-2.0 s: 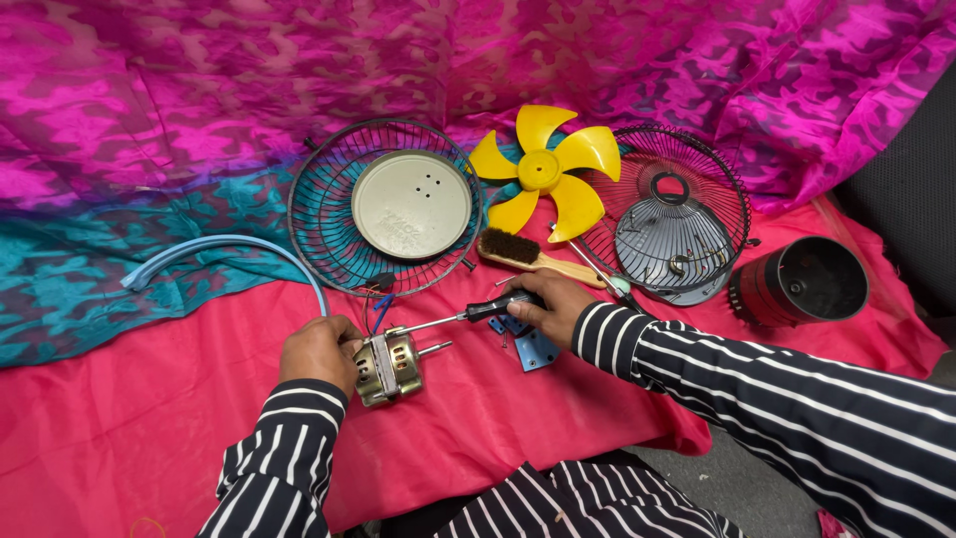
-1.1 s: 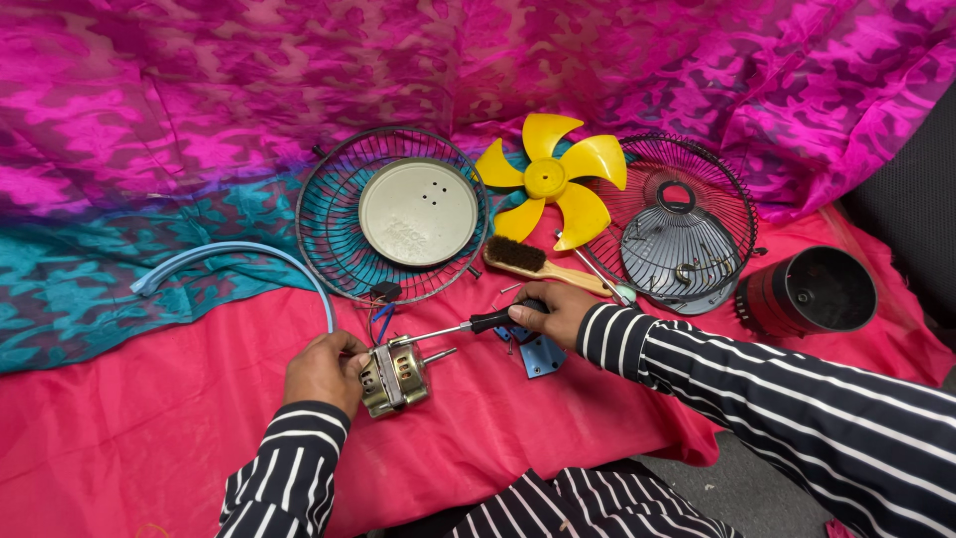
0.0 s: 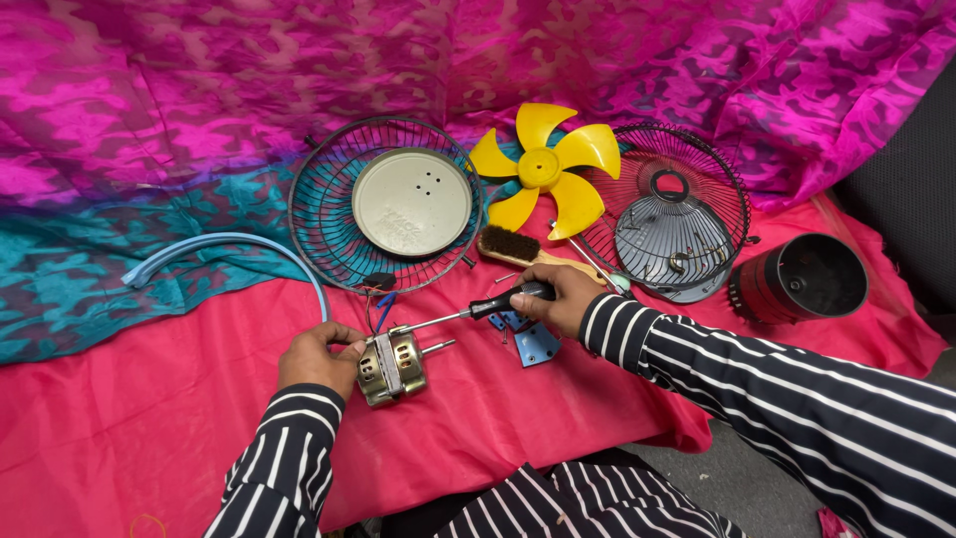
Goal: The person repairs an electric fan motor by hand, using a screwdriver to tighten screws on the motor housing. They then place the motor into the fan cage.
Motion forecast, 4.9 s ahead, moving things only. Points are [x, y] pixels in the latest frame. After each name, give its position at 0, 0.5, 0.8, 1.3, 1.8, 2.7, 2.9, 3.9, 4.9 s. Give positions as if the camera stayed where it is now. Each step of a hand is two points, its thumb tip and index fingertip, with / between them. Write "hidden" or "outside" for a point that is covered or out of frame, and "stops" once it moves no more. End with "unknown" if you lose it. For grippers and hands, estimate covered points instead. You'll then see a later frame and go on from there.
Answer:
black-handled screwdriver: [475, 309] [474, 305] [475, 313] [473, 310] [479, 320] [540, 289] stops
black wire fan grille with open center: [663, 205] [663, 205] [663, 205] [663, 205] [663, 205] [663, 205] [663, 205] [668, 188] [652, 155]
left hand: [359, 345]/[355, 342] [359, 341]/[355, 342] [361, 341]/[357, 342] [362, 341]/[353, 345] [411, 347]/[369, 344] [406, 345]/[362, 333] [404, 346]/[365, 336] [408, 349]/[366, 339] [402, 362]/[362, 349]
right hand: [516, 303]/[519, 297] [514, 303]/[512, 286] [509, 285]/[520, 304] [515, 319]/[511, 292] [518, 305]/[515, 312] [575, 304]/[592, 292] [601, 283]/[608, 269] [652, 266]/[647, 256] [632, 234]/[632, 229]

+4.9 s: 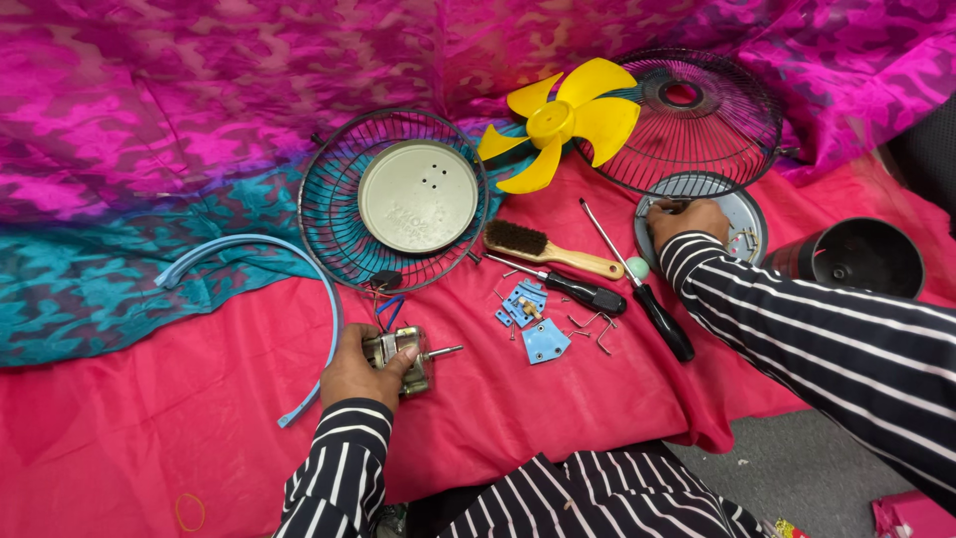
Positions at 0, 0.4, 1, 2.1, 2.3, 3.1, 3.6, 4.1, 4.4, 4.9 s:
black wire fan grille with open center: [681, 123] [687, 123] [665, 139] stops
yellow fan blade: [551, 123] [558, 121] [542, 142] stops
left hand: [412, 351]/[374, 337] [418, 343]/[383, 324] [392, 333]/[377, 328] [373, 331]/[366, 329] [375, 331]/[368, 329] [389, 319]/[382, 319] [387, 311]/[371, 328] [368, 301]/[368, 327] [377, 329]/[377, 327] [382, 327]/[379, 322]
right hand: [657, 211]/[658, 205] [652, 216]/[652, 216] [665, 231]/[672, 235] [403, 330]/[402, 321] [401, 333]/[402, 323] [406, 342]/[406, 326] [407, 349]/[400, 330] [410, 345]/[404, 328] [411, 342]/[407, 327] [409, 332]/[409, 322]

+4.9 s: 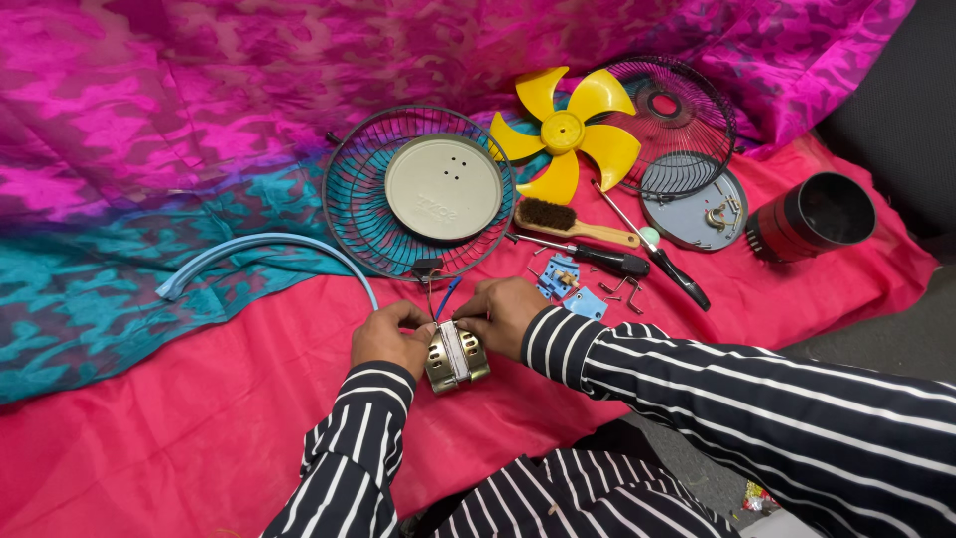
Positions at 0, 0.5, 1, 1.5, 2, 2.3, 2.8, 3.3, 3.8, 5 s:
metal fan motor: [454, 356] [452, 354] [467, 372] stops
black-handled screwdriver: [580, 251] [580, 251] [580, 251] [580, 251] [580, 251] [580, 251] [580, 251] [580, 251] [580, 251] [600, 228]
small silver screw: hidden [515, 290] [529, 259] [529, 243] [507, 263] hidden hidden hidden [530, 289] [530, 282]
left hand: [431, 326]/[426, 322] [432, 324]/[426, 314] [460, 296]/[456, 291] [451, 281]/[461, 254] [500, 269]/[498, 257] [492, 275]/[482, 279] [501, 298]/[497, 292] [499, 288]/[488, 297] [467, 286]/[453, 290] [474, 305]/[472, 292]
right hand: [463, 326]/[458, 317] [529, 294]/[526, 286] [536, 261]/[526, 251] [544, 247]/[538, 243] [516, 251]/[509, 259] [504, 266]/[499, 281] [511, 275]/[503, 295] [505, 282]/[504, 301] [542, 291]/[552, 298] [611, 253]/[614, 244]

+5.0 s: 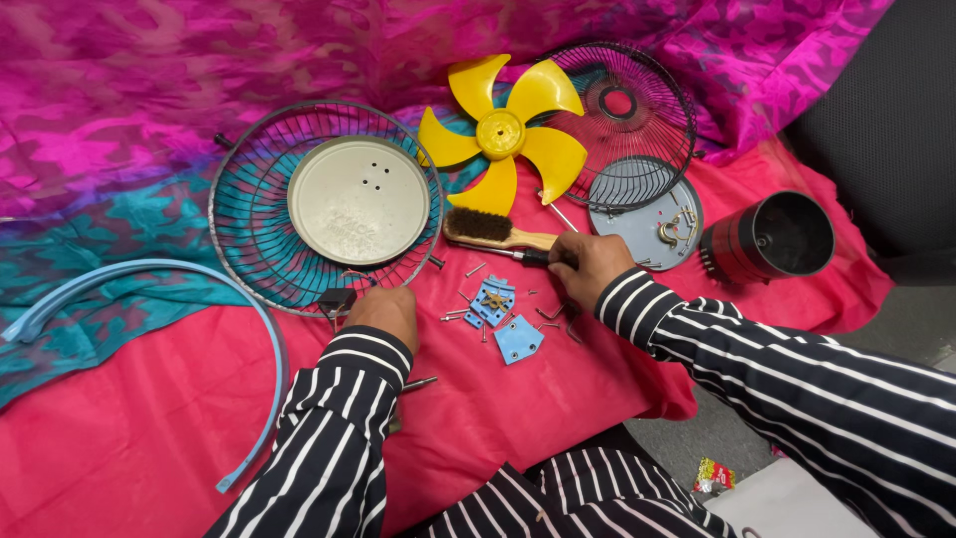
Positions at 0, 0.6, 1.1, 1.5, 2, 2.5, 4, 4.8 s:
small silver screw: [475, 271] [475, 271] [475, 271] [475, 271] hidden hidden [489, 250] [475, 265]
small tan star-shaped gear: [496, 300] [529, 290] hidden hidden hidden hidden hidden hidden
left hand: [402, 324]/[401, 308] [407, 314]/[410, 311] [418, 315]/[415, 308] [424, 318]/[418, 310] [402, 322]/[395, 312] [385, 316]/[387, 319] [476, 256]/[474, 253] [461, 269]/[461, 266]
right hand: [551, 268]/[555, 258] [531, 306]/[530, 283] [518, 307]/[507, 284] [534, 298]/[528, 283] [473, 279]/[459, 267] [487, 263]/[483, 248] [511, 239]/[501, 240] [492, 252]/[496, 274]

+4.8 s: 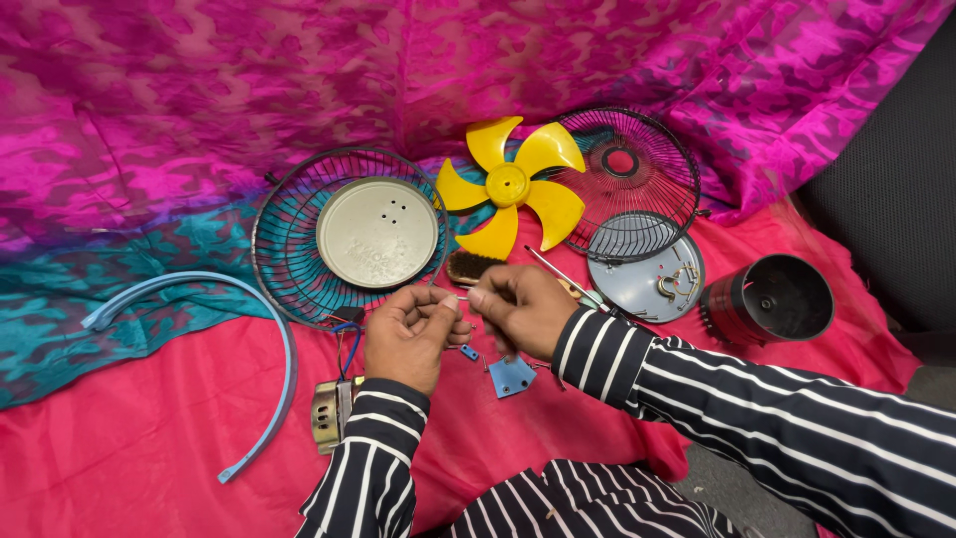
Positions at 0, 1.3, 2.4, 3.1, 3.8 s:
metal fan motor: [338, 414] [338, 414] [349, 417] [366, 409] [363, 409]
small silver screw: [462, 299] [406, 342] [411, 371] [381, 371] [377, 372]
left hand: [449, 301]/[451, 299] [392, 319]/[403, 355] [319, 371]/[309, 366] [348, 380]/[341, 378] [343, 379]/[339, 375]
right hand: [472, 287]/[478, 308] [406, 334]/[415, 354] [410, 359]/[420, 359] [382, 368]/[393, 376] [374, 379]/[381, 376]

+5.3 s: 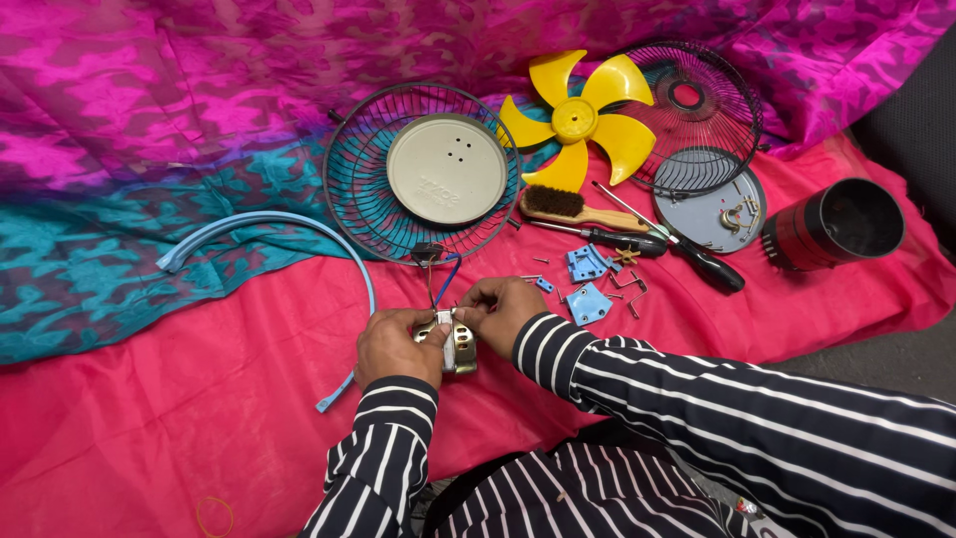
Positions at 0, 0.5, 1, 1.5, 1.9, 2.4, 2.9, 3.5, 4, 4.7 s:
black-handled screwdriver: [595, 235] [595, 235] [595, 235] [591, 234] [607, 240] [563, 279] [553, 311] stops
left hand: [445, 329]/[428, 318] [443, 328]/[426, 314] [431, 324]/[419, 314] [466, 326]/[425, 317] [448, 319]/[422, 320] [445, 321]/[420, 316] stops
right hand: [460, 316]/[465, 310] [456, 312]/[465, 306] [595, 258]/[599, 241] [627, 259]/[623, 229] [648, 256]/[638, 228] [618, 297]/[597, 270] [606, 326]/[586, 303] [603, 338]/[582, 304] [603, 345]/[573, 305] [605, 334]/[577, 302]

